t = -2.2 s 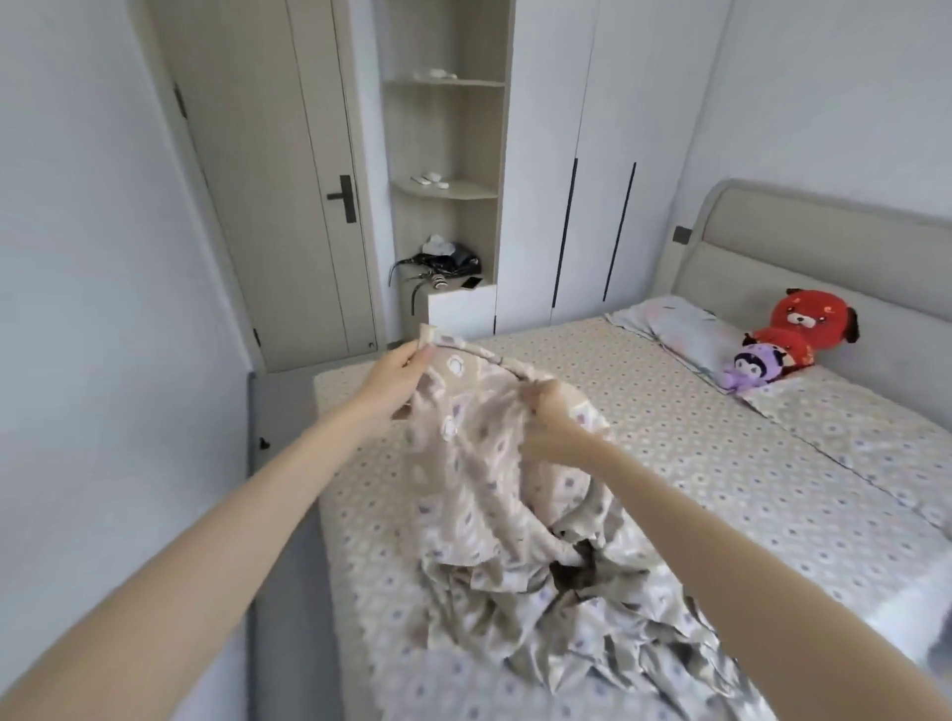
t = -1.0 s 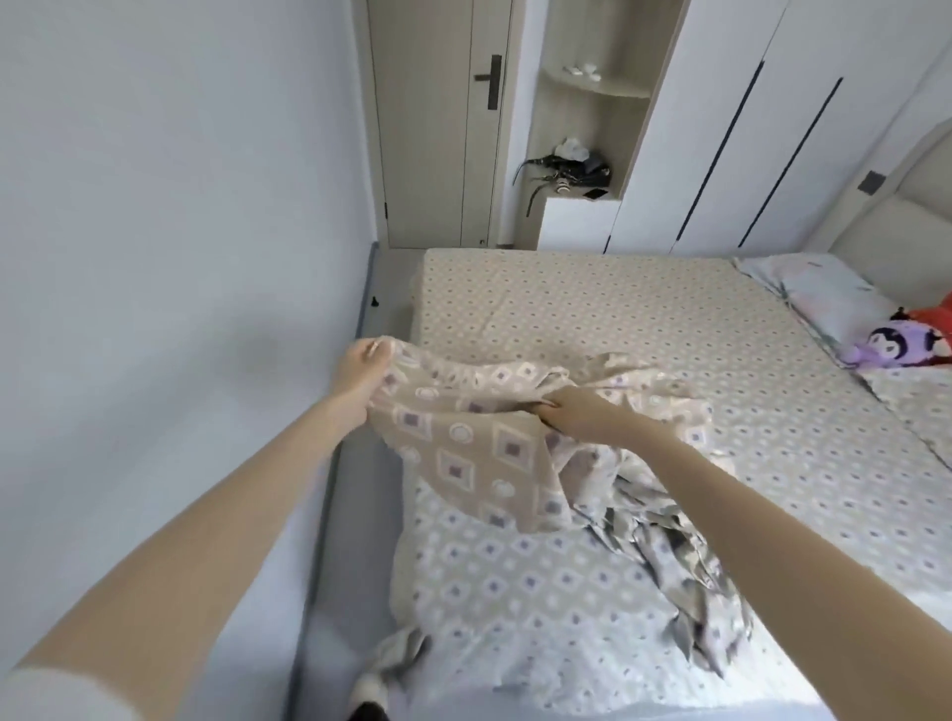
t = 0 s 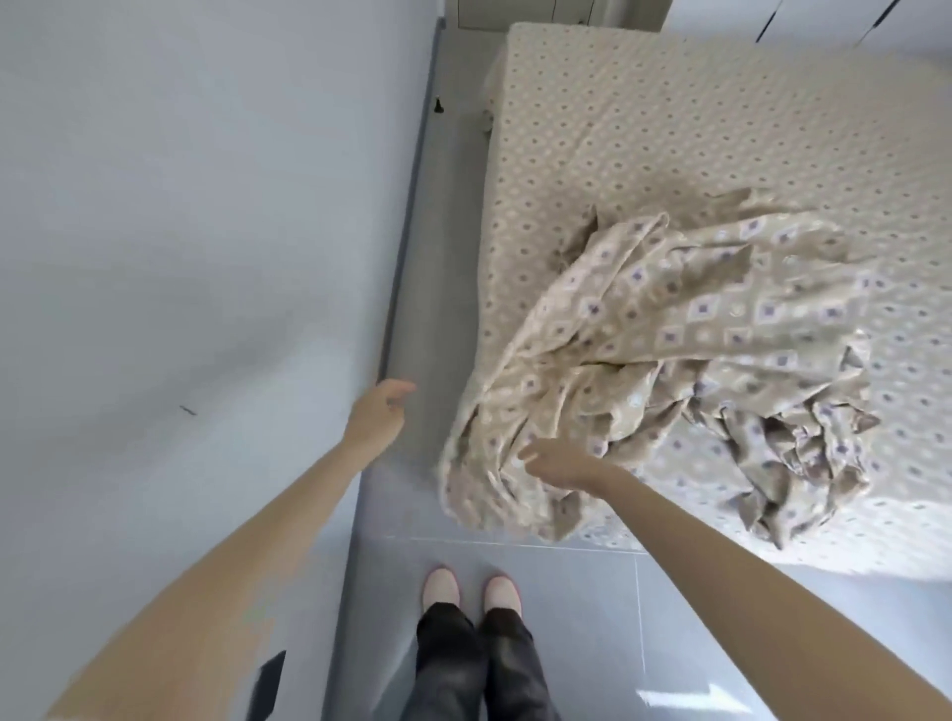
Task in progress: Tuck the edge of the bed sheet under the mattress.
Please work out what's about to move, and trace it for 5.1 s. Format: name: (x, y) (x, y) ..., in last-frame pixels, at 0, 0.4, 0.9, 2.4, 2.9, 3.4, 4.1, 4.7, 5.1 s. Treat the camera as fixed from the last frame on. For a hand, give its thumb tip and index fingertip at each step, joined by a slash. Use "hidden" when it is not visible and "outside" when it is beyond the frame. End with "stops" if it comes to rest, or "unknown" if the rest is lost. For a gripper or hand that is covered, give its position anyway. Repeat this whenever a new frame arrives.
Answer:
beige diamond-patterned loose bed sheet: (654, 357) (654, 357) (654, 357) (671, 351) (636, 340) (620, 349) (652, 356) (696, 347) (715, 304)
left hand: (391, 405)/(411, 388) (556, 330)/(583, 324) (777, 382)/(804, 380) (683, 212)/(669, 200) (697, 333)/(681, 325) (668, 339)/(658, 324) (643, 345)/(629, 336) (649, 291)/(625, 295) (645, 282)/(616, 285)
right hand: (532, 464)/(519, 457) (675, 449)/(663, 439) (922, 485)/(890, 466) (769, 125)/(745, 135) (759, 338)/(742, 325) (711, 339)/(707, 323) (774, 234)/(757, 237) (906, 178)/(891, 177) (926, 43)/(923, 8)

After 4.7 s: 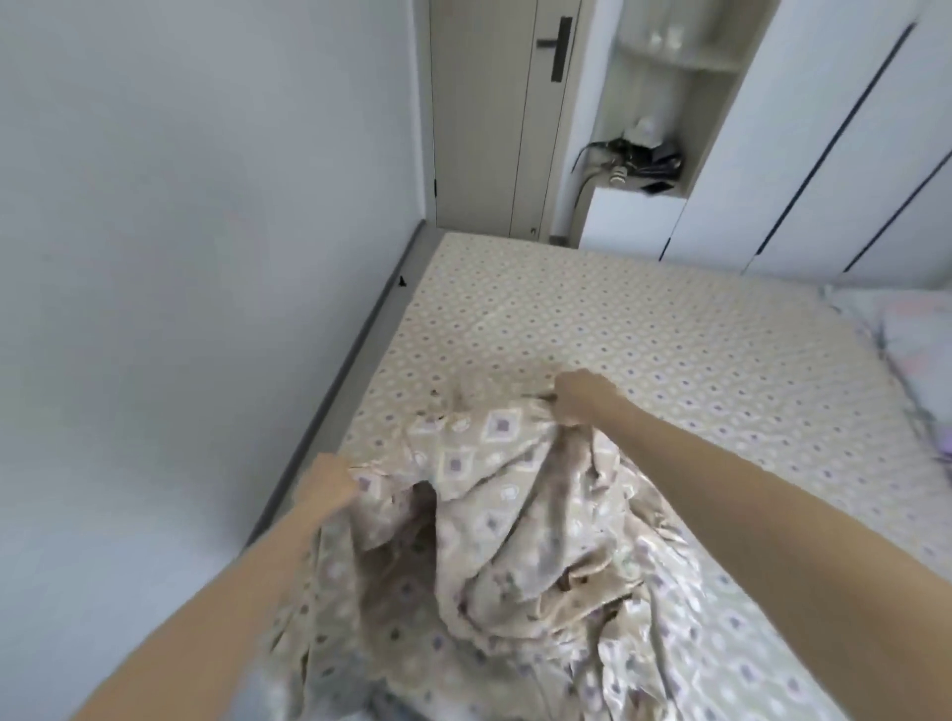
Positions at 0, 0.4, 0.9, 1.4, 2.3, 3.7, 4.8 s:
beige diamond-patterned loose bed sheet: (513, 535) (540, 490) (534, 501) (542, 521) (743, 656) outside (942, 671)
left hand: (356, 484)/(343, 485) (349, 475)/(333, 475) (498, 537)/(503, 541) (525, 584)/(516, 584) outside/(689, 634) outside outside/(915, 653)
right hand: (563, 410)/(566, 405) (552, 310)/(564, 283) (585, 518)/(588, 515) (615, 588)/(623, 604) (946, 648)/outside outside outside

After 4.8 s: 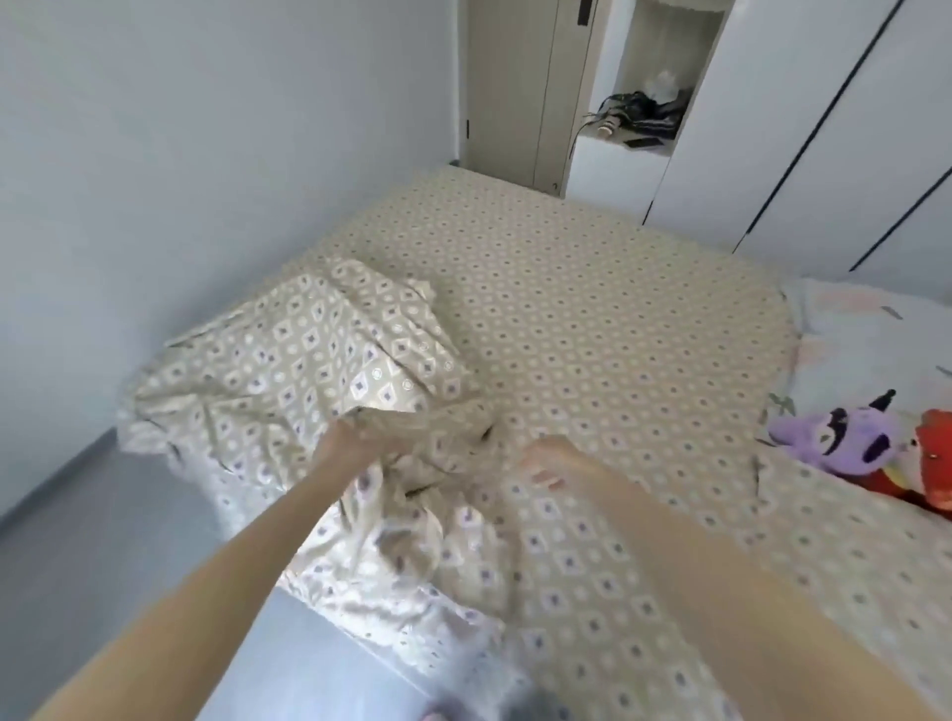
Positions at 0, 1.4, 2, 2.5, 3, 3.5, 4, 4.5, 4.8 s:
beige diamond-patterned loose bed sheet: (350, 424) (345, 398) (483, 316) (457, 406) (405, 429) (418, 434) (522, 604) (541, 676) (526, 683)
left hand: (399, 431)/(367, 424) (385, 413)/(384, 421) (507, 217)/(489, 244) (597, 400)/(592, 405) (636, 443)/(641, 444) (670, 441)/(640, 461) outside outside outside
right hand: (522, 455)/(516, 464) (477, 412)/(483, 413) (773, 41)/(745, 32) unknown

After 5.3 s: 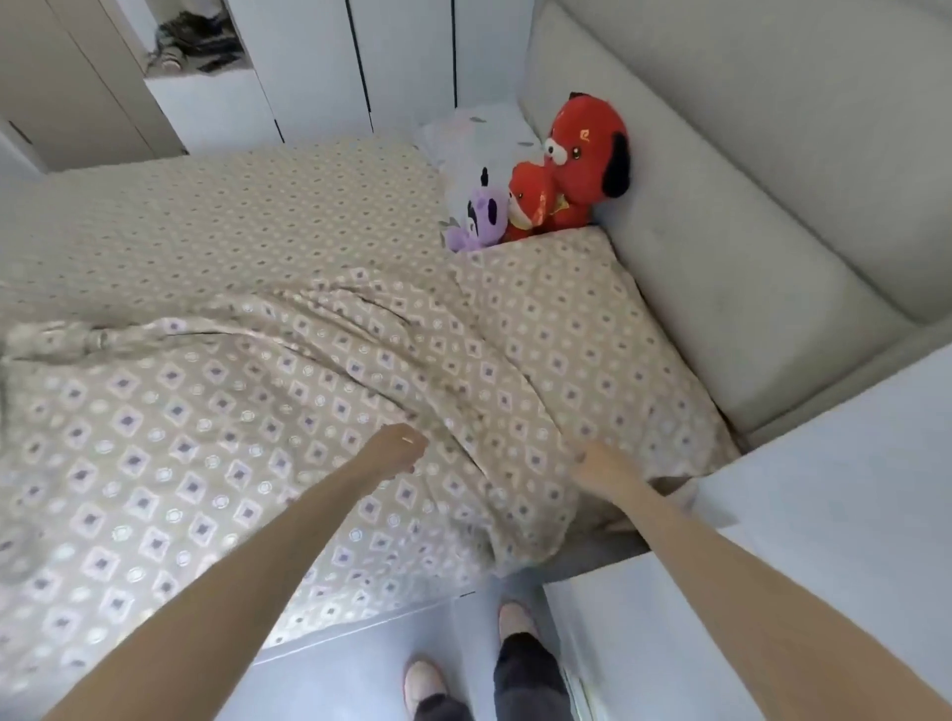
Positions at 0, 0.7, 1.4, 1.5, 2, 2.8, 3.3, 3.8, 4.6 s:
beige diamond-patterned loose bed sheet: (260, 446) (357, 390) (414, 371) (422, 368) (383, 384) (247, 432) stops
left hand: (424, 437)/(427, 443) (456, 420)/(462, 417) (489, 401)/(492, 401) (501, 398)/(501, 398) (493, 391)/(496, 388) outside outside outside outside
right hand: (575, 465)/(568, 453) (542, 430)/(542, 427) (634, 395)/(637, 409) (638, 389)/(633, 397) (610, 390)/(610, 379) (162, 455)/(154, 446) outside outside outside

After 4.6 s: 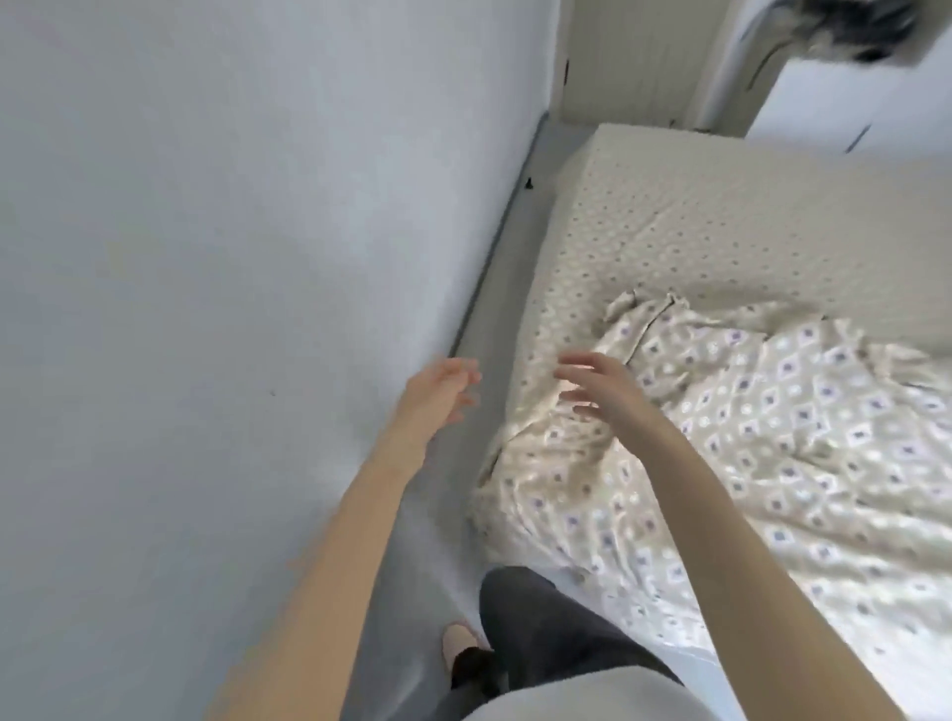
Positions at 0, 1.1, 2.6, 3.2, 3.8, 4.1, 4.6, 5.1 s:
beige diamond-patterned loose bed sheet: (759, 461) (759, 461) (803, 315) (792, 263) (743, 251) (745, 268) (763, 281) (750, 281)
left hand: (461, 377)/(479, 364) (629, 236)/(634, 240) (677, 261)/(714, 267) (679, 209)/(679, 219) (605, 252)/(678, 266) (627, 282)/(634, 281) (635, 253)/(629, 259) (624, 246)/(631, 241)
right hand: (559, 368)/(556, 358) (640, 302)/(643, 304) (650, 340)/(645, 342) (635, 332)/(651, 333) (619, 298)/(612, 280) (614, 308)/(605, 307) (589, 378)/(600, 391) (561, 360)/(573, 374)

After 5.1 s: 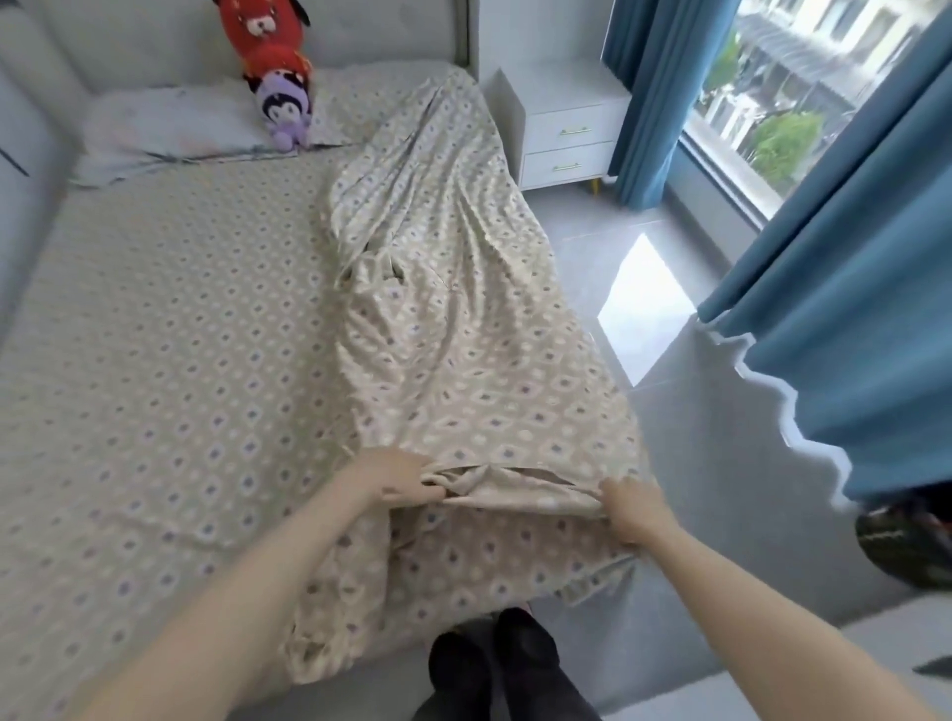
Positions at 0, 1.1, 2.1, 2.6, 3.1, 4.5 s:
beige diamond-patterned loose bed sheet: (461, 342) (478, 332) (520, 319) (525, 327) (533, 341) (539, 372)
left hand: (447, 489)/(423, 488) (572, 517)/(545, 427) (548, 436)/(549, 437) (557, 504)/(565, 501) (566, 538)/(570, 526) (615, 533)/(603, 520)
right hand: (617, 501)/(608, 485) (640, 472)/(638, 472) (706, 482)/(714, 449) (765, 509)/(754, 506) (753, 571)/(746, 535) (691, 559)/(686, 549)

